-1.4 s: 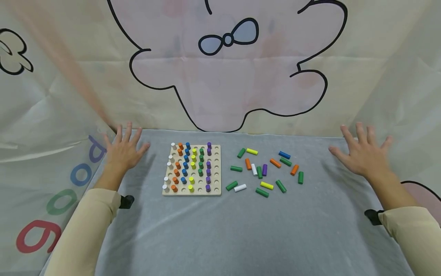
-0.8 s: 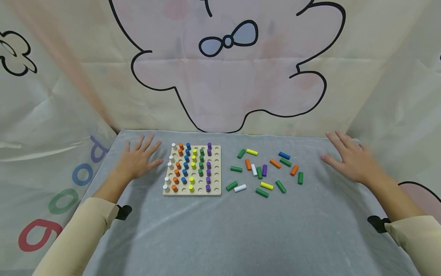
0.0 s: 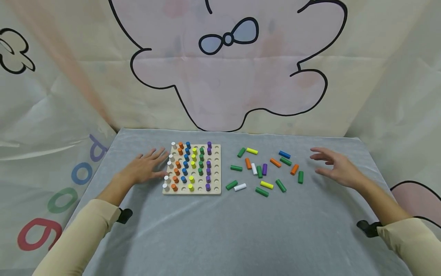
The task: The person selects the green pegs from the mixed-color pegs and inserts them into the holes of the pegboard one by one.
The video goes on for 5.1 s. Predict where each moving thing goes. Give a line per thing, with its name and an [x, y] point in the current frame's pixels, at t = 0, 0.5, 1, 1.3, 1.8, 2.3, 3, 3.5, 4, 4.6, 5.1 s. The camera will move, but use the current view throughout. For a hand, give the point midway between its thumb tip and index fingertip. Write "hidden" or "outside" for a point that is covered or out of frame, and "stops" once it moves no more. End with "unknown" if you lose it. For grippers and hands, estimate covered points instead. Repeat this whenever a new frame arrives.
green wooden peg: [300, 177] [300, 177] [300, 177] [300, 177] [301, 177] [300, 177] [297, 170] [282, 173] [267, 167] [245, 173] [232, 177]
right hand: [316, 161] [311, 167] [307, 170] [307, 170] [304, 172] [305, 173] [302, 168] [289, 169] [272, 165] [248, 173] [233, 178]

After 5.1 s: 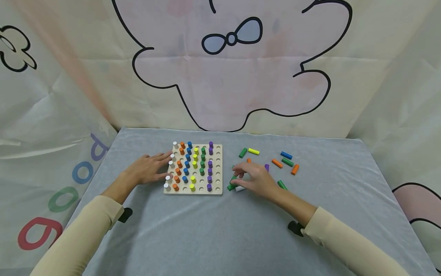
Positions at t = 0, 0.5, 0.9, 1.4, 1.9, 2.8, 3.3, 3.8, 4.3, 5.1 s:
green wooden peg: [234, 178] [226, 181] [220, 183] [219, 184] stops
right hand: [235, 179] [226, 181] [221, 182] [218, 184] [217, 185] [253, 178] [279, 179] [287, 186] [287, 186] [288, 179]

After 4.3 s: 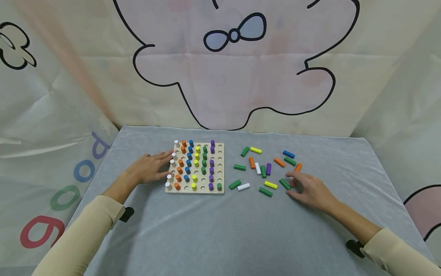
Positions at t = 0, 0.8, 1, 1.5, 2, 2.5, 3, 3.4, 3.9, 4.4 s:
green wooden peg: [285, 184] [284, 179] [283, 177] [279, 174] [268, 171] [259, 166] [237, 166] [227, 170] [220, 175] [219, 177]
right hand: [290, 186] [291, 179] [289, 175] [283, 170] [272, 171] [261, 165] [239, 164] [227, 168] [222, 172] [220, 175]

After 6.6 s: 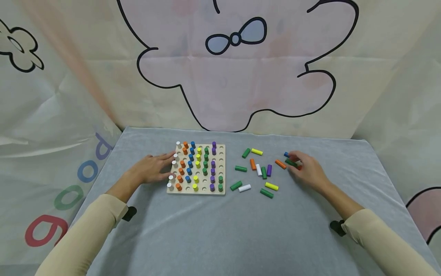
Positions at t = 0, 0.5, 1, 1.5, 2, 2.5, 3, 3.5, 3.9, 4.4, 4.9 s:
green wooden peg: [291, 163] [291, 163] [291, 162] [291, 162] [290, 160] [278, 157] [264, 157] [251, 157] [240, 157] [232, 160] [226, 164]
right hand: [292, 161] [297, 163] [297, 163] [296, 163] [296, 160] [283, 157] [269, 159] [256, 160] [245, 160] [237, 160] [230, 162]

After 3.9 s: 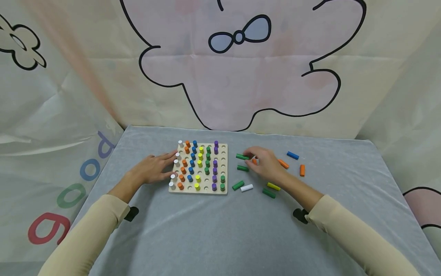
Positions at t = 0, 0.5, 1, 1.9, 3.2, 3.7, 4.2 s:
green wooden peg: [243, 157] [234, 160] [229, 163] [225, 169] stops
right hand: [247, 159] [239, 160] [232, 162] [225, 167] [232, 165] [264, 167] [275, 185]

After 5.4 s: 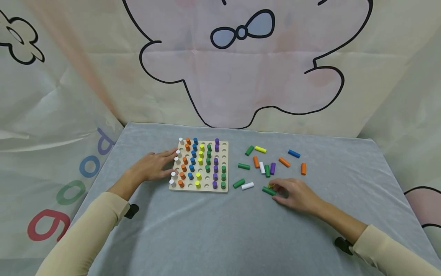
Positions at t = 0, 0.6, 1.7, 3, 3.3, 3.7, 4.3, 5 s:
green wooden peg: [269, 191] [264, 185] [250, 152] [225, 159] [226, 159] stops
right hand: [274, 193] [269, 184] [254, 151] [227, 155] [227, 156] [225, 158] [223, 161] [249, 155]

